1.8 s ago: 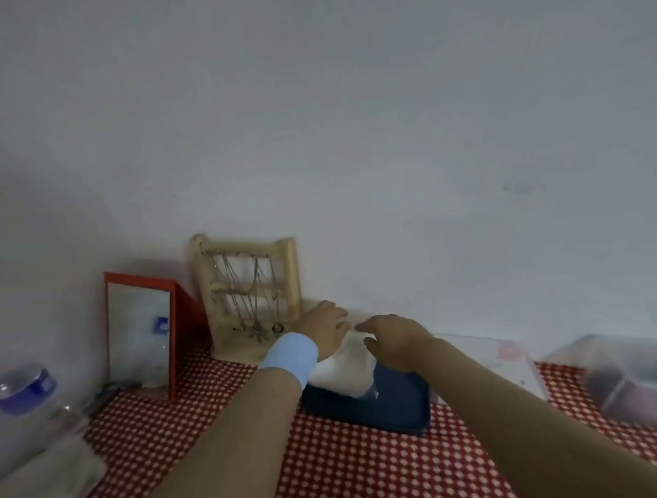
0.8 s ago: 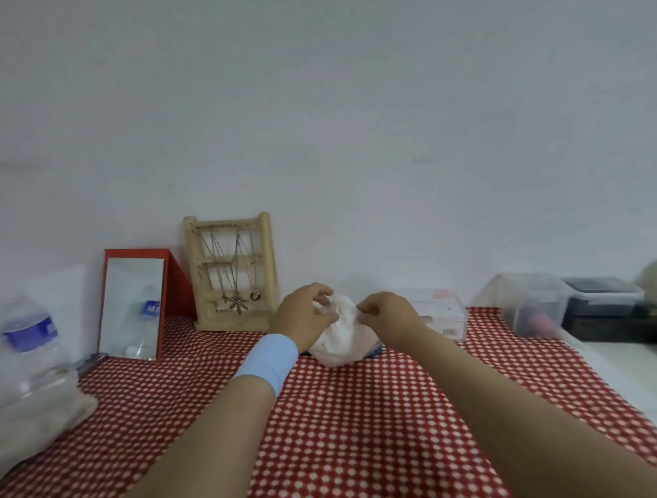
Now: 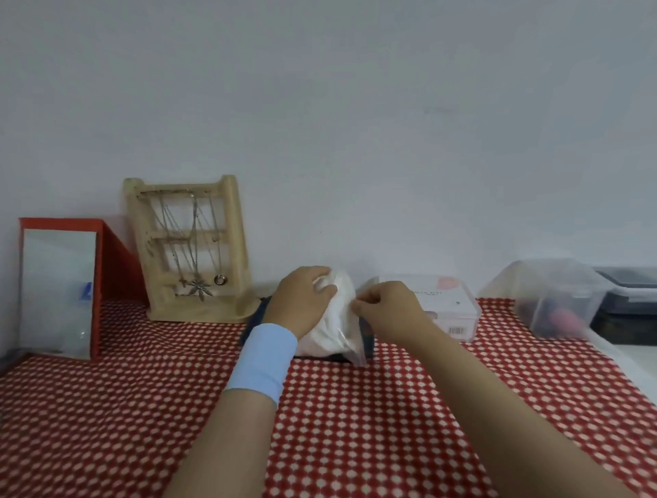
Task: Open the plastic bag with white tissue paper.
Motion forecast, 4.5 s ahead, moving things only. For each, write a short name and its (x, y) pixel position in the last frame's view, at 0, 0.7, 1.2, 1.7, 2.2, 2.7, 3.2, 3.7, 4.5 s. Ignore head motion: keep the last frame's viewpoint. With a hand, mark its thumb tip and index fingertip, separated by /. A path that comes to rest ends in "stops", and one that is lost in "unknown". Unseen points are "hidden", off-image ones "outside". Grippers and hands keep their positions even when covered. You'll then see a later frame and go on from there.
clear plastic bag: (335, 320) (328, 332) (324, 327) (325, 315) (344, 332) (339, 334) stops
left hand: (334, 284)/(330, 265) (336, 303)/(331, 315) (327, 300)/(317, 314) (326, 294)/(327, 270) (347, 293)/(334, 283) (347, 292)/(349, 302) (349, 292)/(347, 301) (344, 299)/(339, 314) (359, 310)/(350, 312)
right hand: (357, 303)/(358, 319) (333, 315)/(338, 324) (339, 312)/(355, 329) (340, 305)/(341, 320) (361, 307)/(369, 316) (349, 309)/(352, 317) (361, 308)/(376, 325) (339, 316)/(347, 322) (356, 313)/(351, 322)

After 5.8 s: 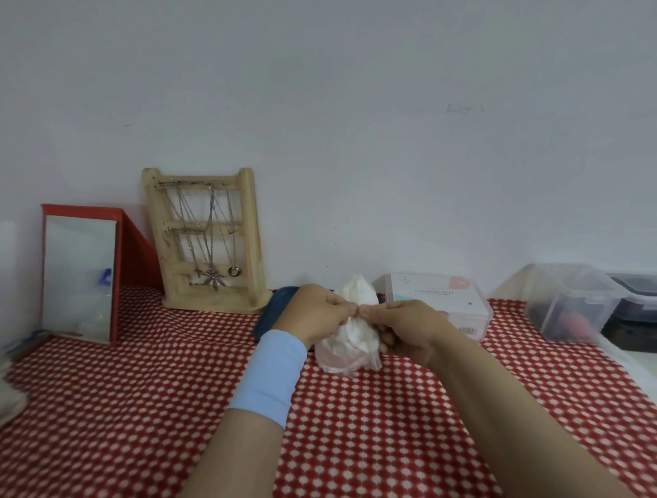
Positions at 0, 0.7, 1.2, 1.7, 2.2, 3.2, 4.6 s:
clear plastic bag: (349, 334) (360, 323) (376, 302) (365, 323) (383, 328) (352, 345) (347, 336)
white tissue paper wad: hidden hidden hidden hidden (438, 341) (518, 410) (501, 383)
left hand: (354, 304)/(353, 320) (343, 289)/(346, 300) (389, 337)/(368, 256) (372, 360)/(357, 295) (386, 363)/(386, 278) (476, 377)/(471, 364) (356, 372)/(345, 308)
right hand: (357, 315)/(359, 327) (390, 296)/(401, 291) (399, 287)/(399, 280) (359, 345)/(365, 337) (434, 333)/(437, 307) (497, 410)/(480, 349) (356, 322)/(366, 324)

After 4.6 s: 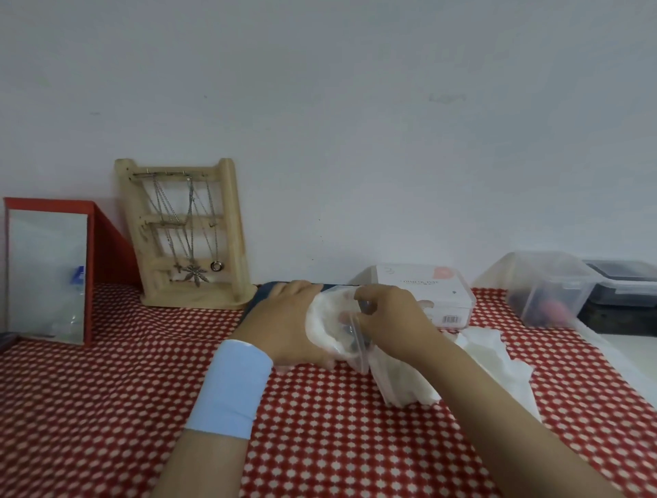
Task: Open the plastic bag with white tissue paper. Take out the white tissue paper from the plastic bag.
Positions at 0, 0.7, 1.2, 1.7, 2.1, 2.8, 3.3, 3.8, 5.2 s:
clear plastic bag: (334, 327) (311, 329) (294, 325) (303, 326) (289, 320) (289, 320) (289, 320) (307, 339) (337, 317)
white tissue paper wad: hidden hidden hidden (325, 318) (393, 364) (417, 371) (399, 378) stops
left hand: (343, 363)/(331, 299) (314, 377)/(310, 275) (317, 375)/(300, 275) (302, 356)/(295, 292) (368, 320)/(375, 273) (413, 335)/(404, 291) (400, 302)/(393, 257) (316, 305)/(281, 280) (330, 269)/(328, 270)
right hand: (342, 313)/(353, 314) (333, 331)/(320, 309) (308, 320)/(305, 318) (341, 318)/(324, 305) (411, 357)/(375, 321) (438, 347)/(434, 346) (407, 307)/(395, 282) (324, 304)/(312, 286) (352, 273)/(353, 277)

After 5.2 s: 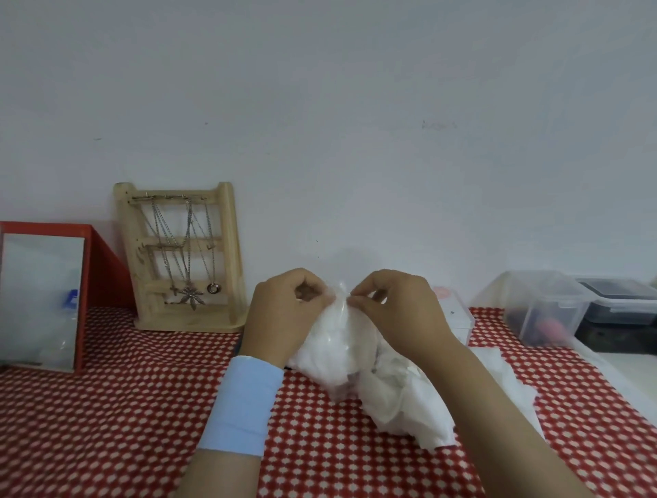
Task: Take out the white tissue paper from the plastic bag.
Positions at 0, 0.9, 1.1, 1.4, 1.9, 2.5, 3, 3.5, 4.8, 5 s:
clear plastic bag: (337, 341) (340, 342) (342, 341) (330, 351) (319, 357) (316, 356) (304, 354) (308, 351) (301, 350) (301, 350)
white tissue paper wad: hidden hidden hidden hidden hidden hidden (311, 354) (343, 335) (402, 387) (404, 378)
left hand: (329, 292)/(327, 293) (339, 296)/(333, 303) (328, 283)/(338, 282) (330, 298)/(321, 312) (298, 321)/(305, 323) (307, 392)/(310, 317) (283, 364)/(306, 308) (312, 339)/(319, 332) (406, 332)/(410, 285) (333, 310)/(342, 299)
right hand: (350, 295)/(352, 299) (351, 310)/(354, 305) (349, 289)/(346, 292) (353, 327)/(350, 321) (356, 315)/(357, 307) (349, 357)/(334, 330) (318, 355)/(317, 344) (358, 339)/(348, 318) (415, 363)/(400, 348) (420, 360)/(407, 359)

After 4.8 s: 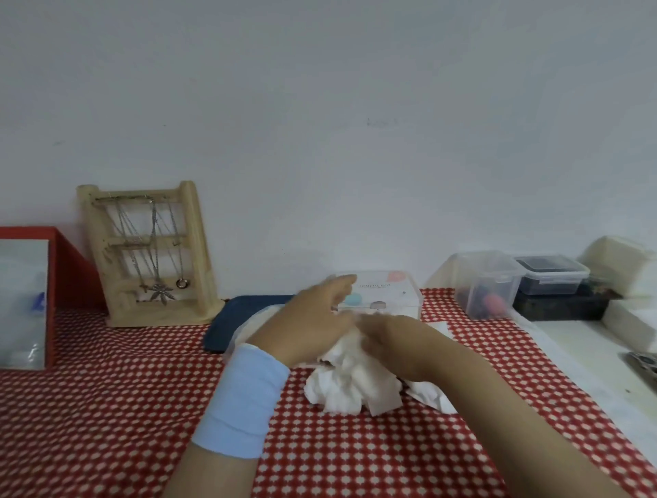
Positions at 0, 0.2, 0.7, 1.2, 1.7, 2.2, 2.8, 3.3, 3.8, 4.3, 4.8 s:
clear plastic bag: (257, 329) (257, 329) (272, 331) (267, 330) (270, 327) (291, 327) (276, 326) (309, 326) (297, 323) (291, 335) (293, 329)
white tissue paper wad: hidden hidden hidden hidden (275, 317) (352, 333) (364, 343) (356, 348) (350, 376) hidden hidden
left hand: (350, 307)/(356, 267) (290, 294)/(300, 284) (261, 308)/(274, 327) (263, 299)/(273, 299) (259, 306)/(269, 297) (268, 297)/(267, 286) (356, 349)/(363, 346) (293, 326)/(299, 326) (286, 309)/(291, 321) (290, 273)/(301, 265) (276, 297)/(269, 306)
right hand: (364, 336)/(354, 326) (368, 333)/(359, 334) (295, 324)/(282, 316) (283, 331)/(288, 312) (293, 325)/(297, 330) (361, 338)/(367, 339) (362, 339)/(344, 298) (359, 352)/(340, 325) (320, 342)/(315, 319) (331, 323)/(322, 324) (323, 290)/(322, 293)

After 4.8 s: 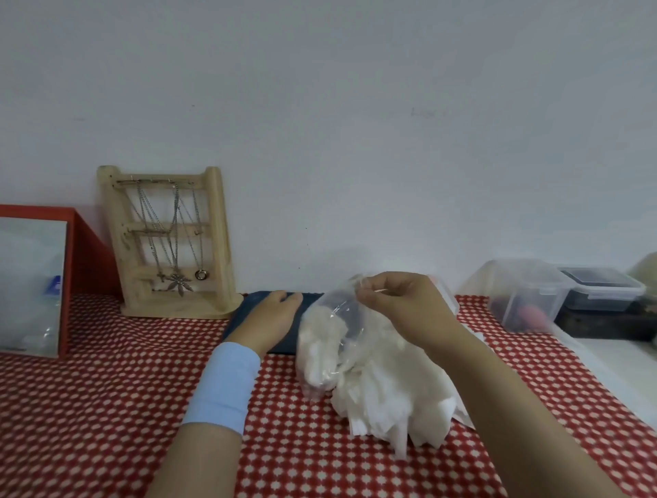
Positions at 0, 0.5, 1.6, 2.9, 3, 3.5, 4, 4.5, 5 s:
clear plastic bag: (331, 337) (322, 309) (342, 290) (284, 329) (278, 333) (307, 328) (332, 330) (306, 303) (303, 303)
white tissue paper wad: hidden hidden hidden (298, 332) (295, 337) (341, 316) (384, 350) hidden hidden
left hand: (302, 296)/(292, 305) (295, 256)/(306, 255) (314, 269)/(324, 262) (265, 341)/(284, 318) (267, 338)/(285, 321) (293, 328)/(303, 331) (336, 359)/(341, 307) (291, 258)/(304, 258) (270, 233)/(270, 221)
right hand: (359, 293)/(358, 297) (389, 292)/(396, 255) (374, 270)/(378, 241) (301, 349)/(298, 324) (298, 355)/(295, 328) (357, 310)/(355, 313) (389, 332)/(408, 351) (348, 291)/(346, 234) (346, 275)/(345, 270)

